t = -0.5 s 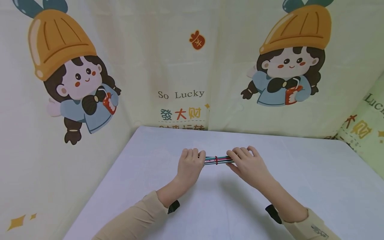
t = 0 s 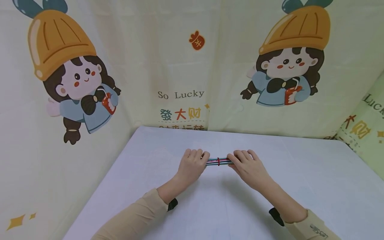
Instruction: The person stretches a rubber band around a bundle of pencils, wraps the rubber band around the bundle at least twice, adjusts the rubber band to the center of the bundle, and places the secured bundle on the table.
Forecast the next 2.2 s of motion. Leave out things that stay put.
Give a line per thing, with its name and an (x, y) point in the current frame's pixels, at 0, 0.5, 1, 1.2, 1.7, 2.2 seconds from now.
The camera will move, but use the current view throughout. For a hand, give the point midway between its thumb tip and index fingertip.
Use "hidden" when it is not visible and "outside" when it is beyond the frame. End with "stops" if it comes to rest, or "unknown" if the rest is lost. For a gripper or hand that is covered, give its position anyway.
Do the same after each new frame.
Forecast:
bundle of colored pencils with red rubber band: (218, 161) (223, 162) (224, 167) (224, 169) (224, 174) (224, 174)
left hand: (203, 157) (209, 163) (213, 167) (213, 169) (213, 174) (214, 176)
right hand: (231, 163) (235, 164) (235, 168) (235, 169) (235, 176) (234, 177)

